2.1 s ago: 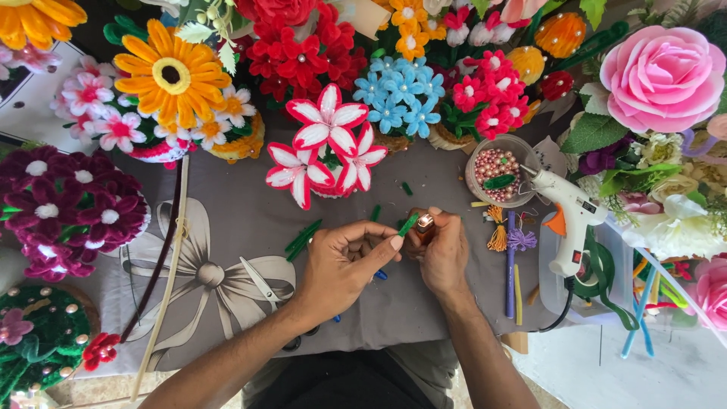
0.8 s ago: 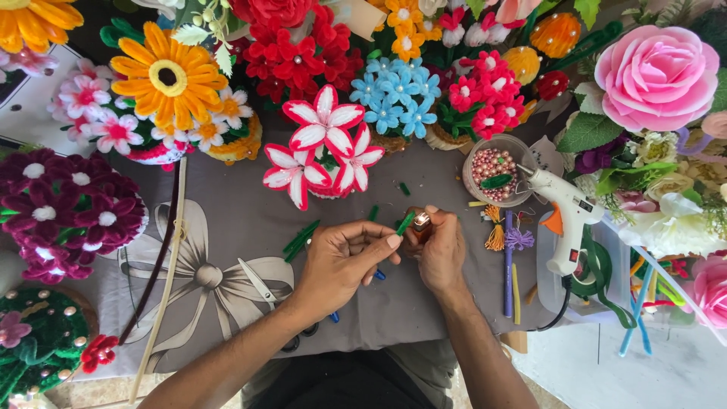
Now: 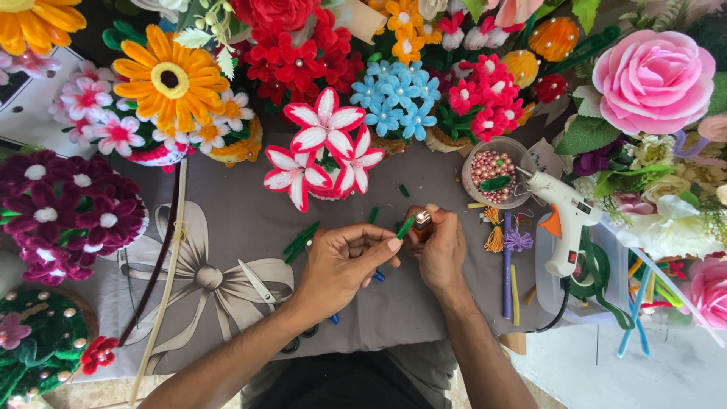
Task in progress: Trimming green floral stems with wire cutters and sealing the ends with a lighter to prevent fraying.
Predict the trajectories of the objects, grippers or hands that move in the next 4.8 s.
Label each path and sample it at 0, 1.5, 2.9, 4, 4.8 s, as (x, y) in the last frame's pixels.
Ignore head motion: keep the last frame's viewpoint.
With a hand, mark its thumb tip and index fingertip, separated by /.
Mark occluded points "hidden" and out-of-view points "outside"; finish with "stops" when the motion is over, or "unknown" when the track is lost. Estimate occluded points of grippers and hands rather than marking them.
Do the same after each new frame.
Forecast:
green pipe cleaner stem: (406, 228) (406, 231) (395, 224) (393, 216) (397, 222)
left hand: (398, 245)/(400, 240) (395, 244)/(406, 244) (388, 239)/(382, 234) (385, 231)/(386, 225) (387, 239)/(388, 236)
right hand: (431, 205)/(418, 242) (433, 203)/(420, 240) (385, 233)/(388, 221) (402, 215)/(396, 224) (431, 206)/(418, 245)

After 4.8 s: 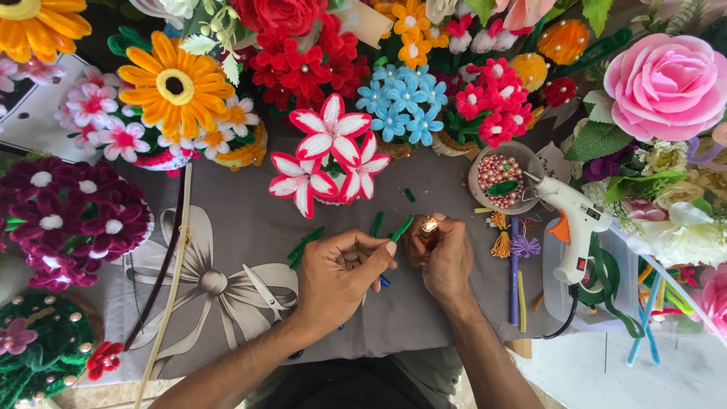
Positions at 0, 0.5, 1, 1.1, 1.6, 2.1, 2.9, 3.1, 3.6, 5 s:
orange lighter: (428, 231) (425, 233) (426, 232) (427, 230) (426, 233) (431, 227) (450, 232) (409, 261) (388, 258) (468, 256)
green pipe cleaner stem: (402, 229) (405, 233) (407, 235) (408, 235) (407, 236) (408, 240) (279, 233) (280, 230) (282, 239) (282, 239)
left hand: (392, 246)/(393, 242) (395, 249)/(396, 246) (397, 252)/(398, 248) (398, 252)/(397, 261) (398, 252)/(395, 263) (397, 256)/(396, 267) (270, 253)/(269, 249) (272, 249)/(268, 243) (322, 273)/(320, 262) (384, 271)/(381, 266)
right hand: (436, 212)/(423, 251) (432, 214)/(420, 252) (434, 212)/(421, 250) (436, 213)/(424, 249) (435, 215)/(423, 250) (442, 211)/(426, 247) (419, 224)/(421, 234) (376, 265)/(386, 274) (370, 260)/(395, 282) (442, 258)/(467, 260)

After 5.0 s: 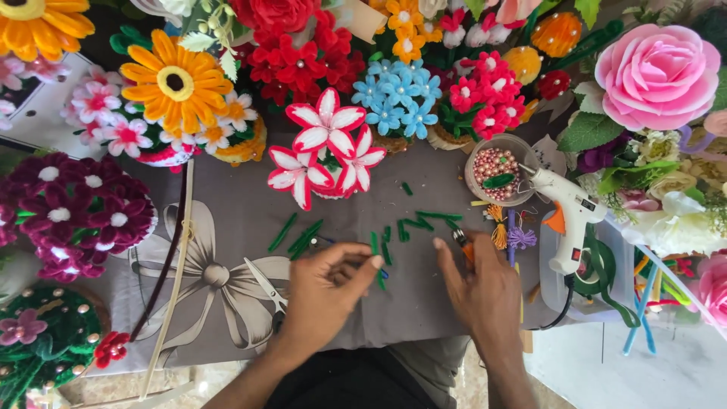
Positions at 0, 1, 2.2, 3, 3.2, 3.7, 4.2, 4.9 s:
orange lighter: (465, 247) (445, 232) (444, 218) (436, 222) (439, 219) (429, 222) stops
green pipe cleaner stem: (376, 254) (405, 230) (401, 226) (404, 221) stops
left hand: (382, 262)/(379, 257) (398, 249)/(406, 240) (394, 236)/(398, 241) (394, 235)/(398, 237) (394, 233)/(398, 237) (391, 229)/(396, 233) (396, 232)/(399, 235) (397, 233)/(400, 236)
right hand: (439, 249)/(464, 251) (411, 234)/(410, 236) (416, 217)/(415, 227) (443, 203)/(427, 240) (452, 201)/(429, 238) (435, 206)/(424, 240) stops

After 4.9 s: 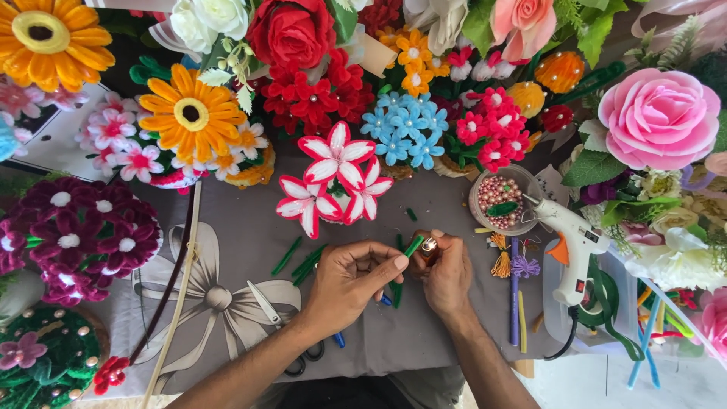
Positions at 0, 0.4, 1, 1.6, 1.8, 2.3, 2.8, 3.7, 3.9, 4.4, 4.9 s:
left hand: (403, 262)/(405, 265) (405, 267)/(409, 267) (405, 264)/(407, 266) (400, 255)/(409, 266) (401, 257)/(410, 267) (405, 260)/(414, 269) (404, 262)/(410, 265) (398, 261)/(396, 248) (400, 263)/(400, 251) (402, 267)/(400, 255) (397, 268)/(393, 257)

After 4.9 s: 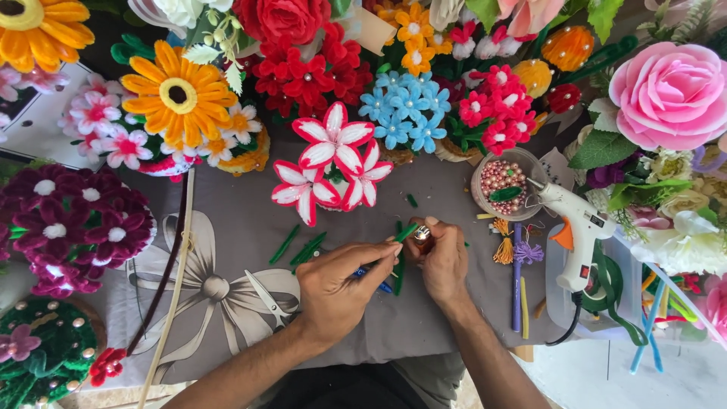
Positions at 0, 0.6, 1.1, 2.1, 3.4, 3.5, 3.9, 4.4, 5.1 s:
orange lighter: (423, 237) (430, 231) (423, 235) (449, 230) (450, 239) (451, 239) (448, 241) (454, 240) (455, 238)
green pipe cleaner stem: (404, 234) (405, 238) (403, 237) (409, 239) (407, 235) (408, 236) (407, 238) (406, 248) (405, 250)
left hand: (398, 256)/(392, 246) (398, 260)/(396, 252) (398, 259)/(394, 253) (402, 259)/(399, 235) (401, 252)/(413, 260) (402, 252)/(413, 257) (396, 249)/(407, 252) (402, 252)/(416, 261) (398, 247)/(413, 257)
right hand: (430, 219)/(422, 255) (438, 211)/(426, 248) (432, 216)/(420, 253) (476, 215)/(423, 241) (411, 239)/(411, 239) (412, 239)/(415, 242) (409, 243)/(408, 238) (414, 242)/(412, 242) (416, 240)/(410, 241)

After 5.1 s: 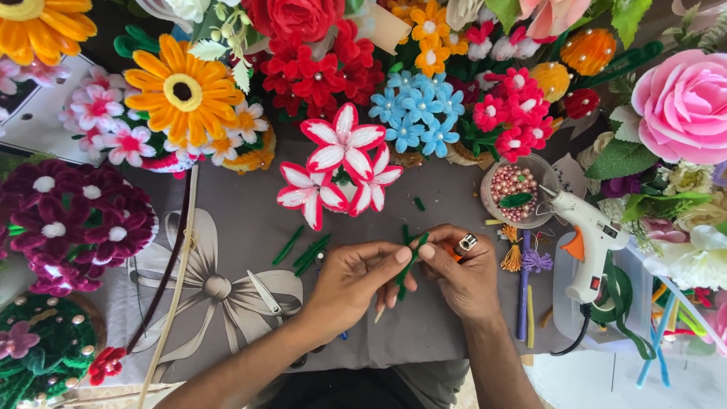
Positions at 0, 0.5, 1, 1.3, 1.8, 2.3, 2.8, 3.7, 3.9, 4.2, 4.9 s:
orange lighter: (465, 245) (454, 247) (463, 245) (457, 240) (441, 240) (434, 246) (435, 246) (438, 242) stops
green pipe cleaner stem: (412, 256) (412, 241) (413, 251) (408, 241) (413, 241) (414, 242) (419, 247) (420, 250) (421, 251) (425, 258) (418, 251)
left hand: (406, 253)/(420, 264) (407, 259)/(407, 256) (405, 254)/(419, 260) (398, 254)/(405, 257) (403, 257)/(405, 253) (405, 260)/(407, 254) (409, 261)/(410, 259) (409, 264)/(410, 263) (411, 265)/(411, 265) (411, 265)/(420, 280) (408, 255)/(416, 269)
right hand: (423, 246)/(417, 246) (415, 245)/(411, 244) (423, 245)/(415, 247) (477, 228)/(441, 260) (462, 220)/(436, 259) (443, 228)/(433, 265) (443, 225)/(435, 262) (448, 222)/(432, 258) (450, 219)/(426, 252) (451, 219)/(430, 257) (449, 220)/(425, 253)

